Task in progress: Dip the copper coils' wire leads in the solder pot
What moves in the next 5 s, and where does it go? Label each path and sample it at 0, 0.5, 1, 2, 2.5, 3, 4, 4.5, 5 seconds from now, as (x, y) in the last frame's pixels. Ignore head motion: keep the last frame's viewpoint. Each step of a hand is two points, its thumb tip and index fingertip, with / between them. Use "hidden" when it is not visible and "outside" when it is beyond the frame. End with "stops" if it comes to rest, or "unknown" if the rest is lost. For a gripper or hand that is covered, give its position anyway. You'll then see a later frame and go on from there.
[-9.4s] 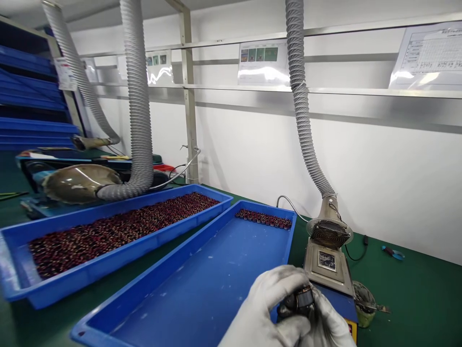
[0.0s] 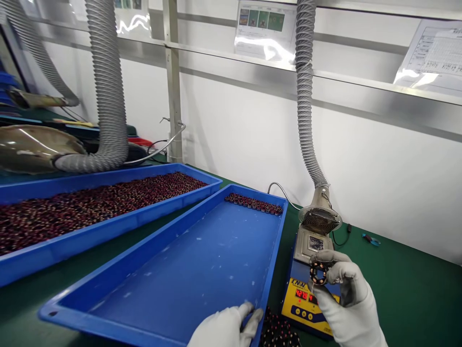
copper-wound ring coil: (318, 274) (313, 276) (299, 297) (270, 225) (275, 219) hidden hidden hidden hidden
copper-wound ring coil: hidden hidden hidden hidden hidden hidden hidden (323, 281) (309, 280)
right hand: (317, 282)/(328, 283) (322, 282)/(310, 273) (298, 286)/(293, 287) (257, 225)/(262, 222) (260, 219)/(266, 217) (245, 215)/(249, 213) (363, 280)/(356, 261) (333, 281)/(326, 265) (323, 280)/(317, 268)

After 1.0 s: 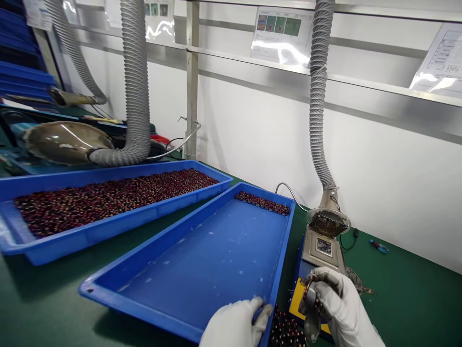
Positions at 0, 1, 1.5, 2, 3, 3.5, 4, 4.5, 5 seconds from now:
copper-wound ring coil: (313, 294) (278, 224) (282, 219) hidden hidden hidden hidden hidden hidden
copper-wound ring coil: hidden hidden hidden hidden hidden (336, 281) (321, 279) (333, 292) (328, 277)
left hand: (266, 303)/(264, 316) (223, 289)/(227, 294) unknown
right hand: (313, 284)/(306, 284) (265, 224)/(270, 221) (268, 218)/(273, 216) (255, 213)/(259, 211) (376, 283)/(369, 264) (346, 281)/(339, 266) (337, 280)/(330, 268) (359, 273)/(344, 270) (325, 283)/(318, 265)

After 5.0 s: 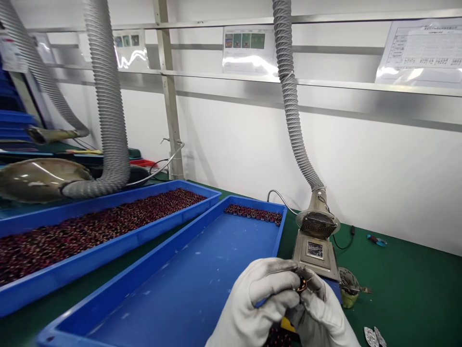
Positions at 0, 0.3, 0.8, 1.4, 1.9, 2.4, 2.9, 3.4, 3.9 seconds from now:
copper-wound ring coil: (301, 285) (293, 288) (293, 288) (290, 290) (290, 296) (291, 301) (288, 292) (294, 293) (287, 300)
left hand: (295, 301)/(303, 285) (282, 282)/(285, 265) (288, 299)/(294, 284) (293, 302)/(297, 282) (280, 304)/(290, 305) (275, 304)/(288, 297) (290, 294)/(289, 263) (286, 282)/(283, 271) (283, 282)/(286, 267)
right hand: (301, 292)/(296, 273) (302, 293)/(290, 277) (294, 296)/(285, 275) (301, 293)/(288, 277) (297, 297)/(290, 279) (297, 299)/(290, 283) (290, 307)/(289, 307) (295, 307)/(297, 305) (287, 309)/(297, 304)

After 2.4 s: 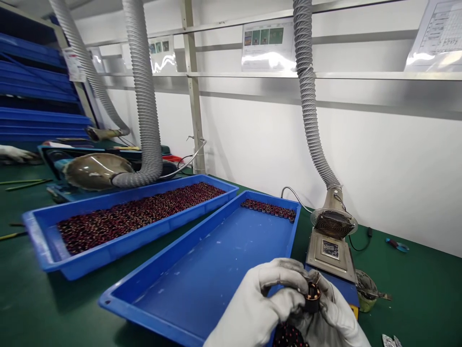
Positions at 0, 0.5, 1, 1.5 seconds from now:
copper-wound ring coil: (312, 297) (308, 288) (314, 289) (308, 296)
left hand: (297, 298)/(310, 293) (312, 290)/(310, 259) (306, 278)/(303, 266) (304, 277)/(307, 263)
right hand: (317, 295)/(309, 279) (310, 302)/(310, 302) (315, 303)/(318, 302) (306, 304)/(318, 301)

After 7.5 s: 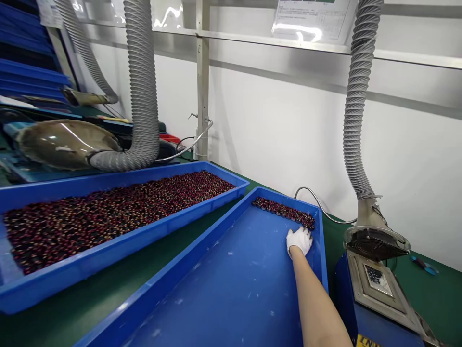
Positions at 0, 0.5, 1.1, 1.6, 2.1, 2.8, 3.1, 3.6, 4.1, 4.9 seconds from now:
right hand: (293, 230)/(299, 227) (345, 293)/(331, 279) outside outside outside outside outside/(415, 343) outside outside outside

